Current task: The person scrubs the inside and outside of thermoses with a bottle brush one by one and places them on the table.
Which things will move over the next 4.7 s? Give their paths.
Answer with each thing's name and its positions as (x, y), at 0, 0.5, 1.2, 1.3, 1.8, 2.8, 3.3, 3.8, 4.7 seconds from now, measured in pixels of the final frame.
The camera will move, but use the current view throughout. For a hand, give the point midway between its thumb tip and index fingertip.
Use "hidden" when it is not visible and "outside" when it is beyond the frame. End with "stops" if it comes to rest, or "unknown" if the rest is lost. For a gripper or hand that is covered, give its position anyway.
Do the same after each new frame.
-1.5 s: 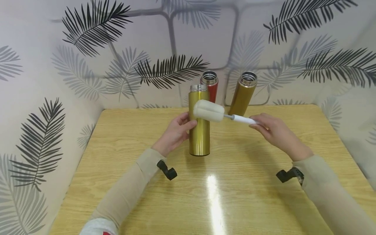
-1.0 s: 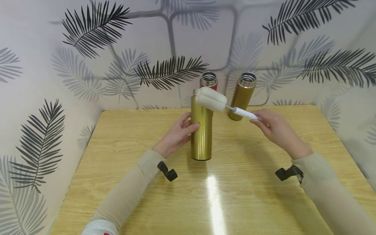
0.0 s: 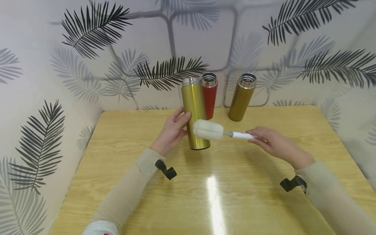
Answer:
gold thermos: (196, 115) (194, 113) (200, 122) (200, 124) (201, 127) (194, 117) (196, 117) (202, 123) (203, 129)
white sponge bottle brush: (231, 134) (231, 137) (235, 121) (234, 121) (236, 113) (230, 140) (233, 140) (238, 125) (237, 117)
left hand: (190, 110) (190, 110) (195, 116) (195, 117) (197, 120) (191, 111) (192, 112) (196, 117) (199, 121)
right hand: (244, 138) (244, 138) (248, 127) (248, 126) (249, 121) (242, 141) (245, 141) (248, 130) (248, 125)

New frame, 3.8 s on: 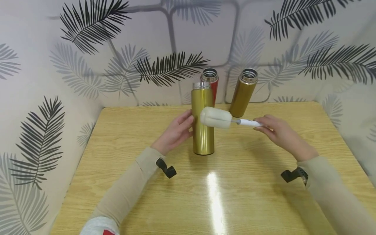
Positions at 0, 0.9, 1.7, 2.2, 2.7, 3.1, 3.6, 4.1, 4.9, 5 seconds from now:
gold thermos: (203, 119) (203, 126) (198, 117) (195, 112) (197, 116) (203, 121) (201, 126) (203, 125) (197, 113) (197, 113)
white sponge bottle brush: (239, 121) (237, 114) (232, 134) (232, 142) (233, 133) (238, 123) (238, 117) (237, 114) (230, 140) (230, 142)
left hand: (197, 113) (199, 118) (195, 111) (192, 108) (193, 111) (197, 115) (200, 121) (201, 118) (194, 109) (194, 109)
right hand: (249, 126) (249, 122) (244, 136) (245, 141) (246, 134) (250, 128) (251, 123) (249, 122) (243, 142) (243, 143)

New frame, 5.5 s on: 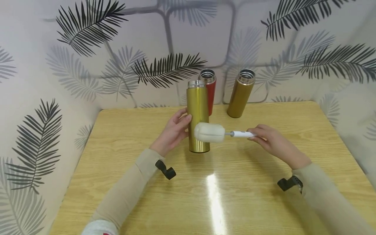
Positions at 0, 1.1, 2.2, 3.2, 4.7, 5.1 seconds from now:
gold thermos: (198, 117) (201, 124) (192, 112) (200, 126) (184, 106) (183, 105)
white sponge bottle brush: (232, 134) (237, 113) (229, 139) (239, 114) (232, 145) (231, 132)
left hand: (192, 113) (198, 119) (188, 109) (199, 121) (183, 107) (185, 108)
right hand: (245, 136) (248, 121) (240, 140) (250, 122) (246, 141) (246, 133)

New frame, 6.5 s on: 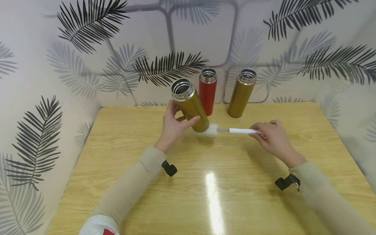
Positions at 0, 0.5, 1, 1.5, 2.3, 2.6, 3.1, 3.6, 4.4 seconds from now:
gold thermos: (190, 105) (189, 105) (153, 102) (116, 99) (107, 103) stops
white sponge bottle brush: (231, 131) (229, 133) (231, 137) (235, 137) (231, 137) (231, 138) (233, 137) (244, 128) (267, 131)
left hand: (193, 109) (191, 108) (158, 106) (126, 102) (117, 105) (116, 105) (110, 106) (131, 109) (164, 110)
right hand: (245, 132) (242, 133) (247, 140) (251, 142) (249, 142) (249, 142) (250, 140) (263, 133) (286, 125)

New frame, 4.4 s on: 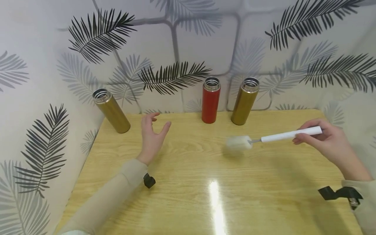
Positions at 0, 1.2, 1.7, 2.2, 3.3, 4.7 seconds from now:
white sponge bottle brush: (271, 138) (278, 137) (275, 137) (277, 137) (273, 134) (264, 97)
red thermos: (210, 100) (210, 100) (210, 100) (211, 110) (209, 136) (210, 137)
left hand: (168, 117) (206, 98) (210, 98) (210, 106) (210, 132) (211, 132)
right hand: (290, 131) (295, 124) (292, 125) (294, 123) (290, 119) (300, 81)

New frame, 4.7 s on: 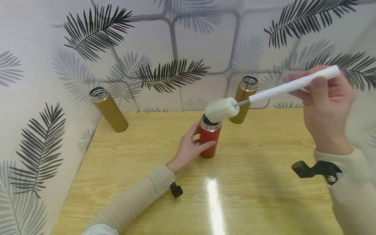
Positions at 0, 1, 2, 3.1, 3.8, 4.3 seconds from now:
white sponge bottle brush: (264, 95) (239, 93) (232, 100) (232, 112) (225, 120) (223, 120)
red thermos: (209, 136) (210, 137) (209, 135) (201, 125) (206, 124) (209, 123)
right hand: (300, 79) (248, 76) (238, 85) (246, 106) (236, 116) (226, 117)

